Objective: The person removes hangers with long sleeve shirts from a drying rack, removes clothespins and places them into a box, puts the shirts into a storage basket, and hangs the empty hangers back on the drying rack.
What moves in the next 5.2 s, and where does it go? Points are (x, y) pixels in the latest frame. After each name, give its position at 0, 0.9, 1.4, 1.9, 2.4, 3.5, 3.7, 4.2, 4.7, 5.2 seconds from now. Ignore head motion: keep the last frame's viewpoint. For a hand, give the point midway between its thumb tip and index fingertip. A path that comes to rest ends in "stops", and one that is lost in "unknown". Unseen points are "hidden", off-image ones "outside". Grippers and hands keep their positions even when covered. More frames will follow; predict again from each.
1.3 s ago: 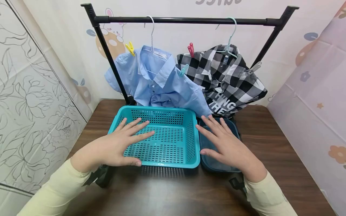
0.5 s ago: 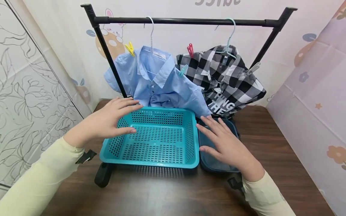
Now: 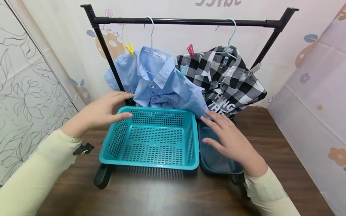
light blue collared shirt: (159, 86) (159, 86) (159, 86) (159, 86) (159, 86) (158, 87) (157, 87) (156, 87) (159, 82) (165, 77)
white wire hanger: (152, 52) (152, 52) (152, 52) (152, 52) (152, 52) (152, 52) (150, 52) (149, 53) (155, 45) (159, 37)
teal clothespin: (183, 71) (183, 71) (183, 71) (183, 71) (183, 71) (182, 72) (180, 73) (183, 70) (190, 62) (198, 57)
yellow clothespin: (130, 50) (130, 50) (130, 50) (130, 50) (130, 50) (130, 49) (129, 50) (126, 53) (128, 46) (129, 38)
left hand: (137, 106) (123, 80) (111, 65) (107, 51) (113, 49) (113, 51) (113, 52) (115, 55) (117, 56) (117, 57)
right hand: (208, 130) (211, 97) (209, 91) (204, 87) (200, 85) (191, 80) (188, 81) (191, 76) (198, 71) (207, 65)

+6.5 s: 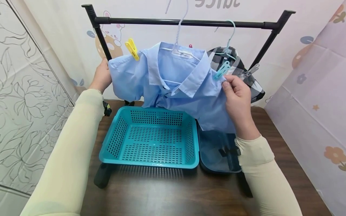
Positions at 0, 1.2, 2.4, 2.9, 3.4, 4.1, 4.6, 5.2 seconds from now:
light blue collared shirt: (173, 89) (169, 109) (166, 119) (165, 120) (164, 120) (165, 120) stops
white wire hanger: (176, 50) (169, 84) (161, 104) (160, 104) (158, 104) (157, 102) (159, 101) (162, 101)
teal clothespin: (222, 71) (211, 98) (203, 111) (202, 111) (202, 112) (203, 111) (207, 111) (208, 111)
yellow clothespin: (132, 49) (130, 86) (126, 111) (125, 111) (123, 110) (121, 108) (120, 106) (122, 105)
left hand: (119, 60) (119, 63) (120, 63) (112, 59) (114, 70) (120, 109) (126, 117) (127, 115)
right hand: (228, 79) (217, 105) (211, 118) (212, 118) (212, 118) (214, 118) (216, 118) (217, 119)

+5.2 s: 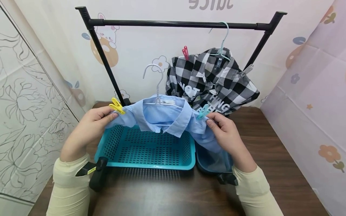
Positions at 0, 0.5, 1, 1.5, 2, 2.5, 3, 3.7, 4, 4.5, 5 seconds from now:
white wire hanger: (158, 102) (160, 103) (162, 105) (163, 107) (164, 109) (164, 109) (160, 106) (152, 100) stops
teal clothespin: (204, 112) (204, 111) (204, 117) (205, 119) (205, 121) (207, 121) (211, 119) (223, 115) (227, 114) (228, 114) hidden
right hand: (212, 120) (214, 119) (213, 116) (211, 118) (212, 120) (214, 120) (221, 117) (232, 112) (234, 109) stops

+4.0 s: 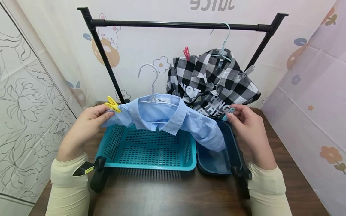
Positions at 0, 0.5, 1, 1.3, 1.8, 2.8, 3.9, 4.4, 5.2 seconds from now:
light blue collared shirt: (162, 118) (162, 118) (162, 118) (162, 118) (161, 117) (140, 118) (178, 116) stops
white wire hanger: (153, 100) (153, 101) (154, 100) (154, 100) (153, 99) (154, 89) (155, 100) (157, 101) (157, 102)
yellow clothespin: (113, 104) (112, 105) (113, 104) (114, 104) (113, 104) (113, 104) (112, 100) (112, 101) (112, 97)
right hand: (235, 110) (235, 111) (237, 111) (235, 111) (214, 113) (138, 109) (110, 99) (114, 105) (114, 102)

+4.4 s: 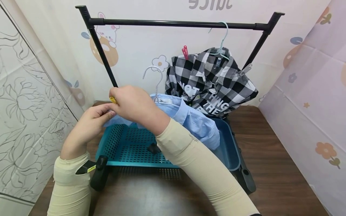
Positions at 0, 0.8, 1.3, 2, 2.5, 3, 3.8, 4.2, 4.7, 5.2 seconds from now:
light blue collared shirt: (178, 115) (178, 115) (177, 115) (181, 114) (143, 117) (160, 116) stops
white wire hanger: (157, 100) (157, 101) (156, 100) (155, 88) (154, 95) (153, 99) stops
yellow clothespin: (113, 100) (112, 97) (110, 96) (122, 107) (150, 112) (178, 122) (211, 127) (225, 122) (232, 122) (225, 151)
right hand: (115, 104) (115, 101) (110, 95) (122, 105) (152, 111) (182, 120) (217, 125) (230, 118) (237, 118) (236, 120)

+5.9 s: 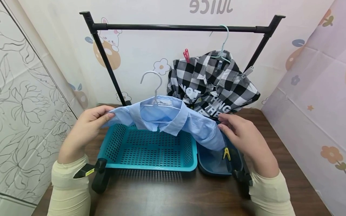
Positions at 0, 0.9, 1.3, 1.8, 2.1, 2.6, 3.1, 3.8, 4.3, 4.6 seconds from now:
light blue collared shirt: (163, 119) (166, 121) (167, 121) (171, 116) (172, 116) (171, 119) (171, 121) (169, 124) stops
white wire hanger: (155, 103) (162, 104) (165, 103) (174, 97) (175, 97) (171, 101) (164, 106) (155, 112) (146, 114) (143, 116)
left hand: (120, 113) (126, 115) (128, 115) (119, 117) (119, 118) (125, 119) (133, 120) (138, 120) (142, 120) (144, 120)
right hand: (224, 122) (217, 124) (220, 123) (229, 118) (230, 117) (228, 118) (224, 120) (217, 123) (210, 127) (209, 127)

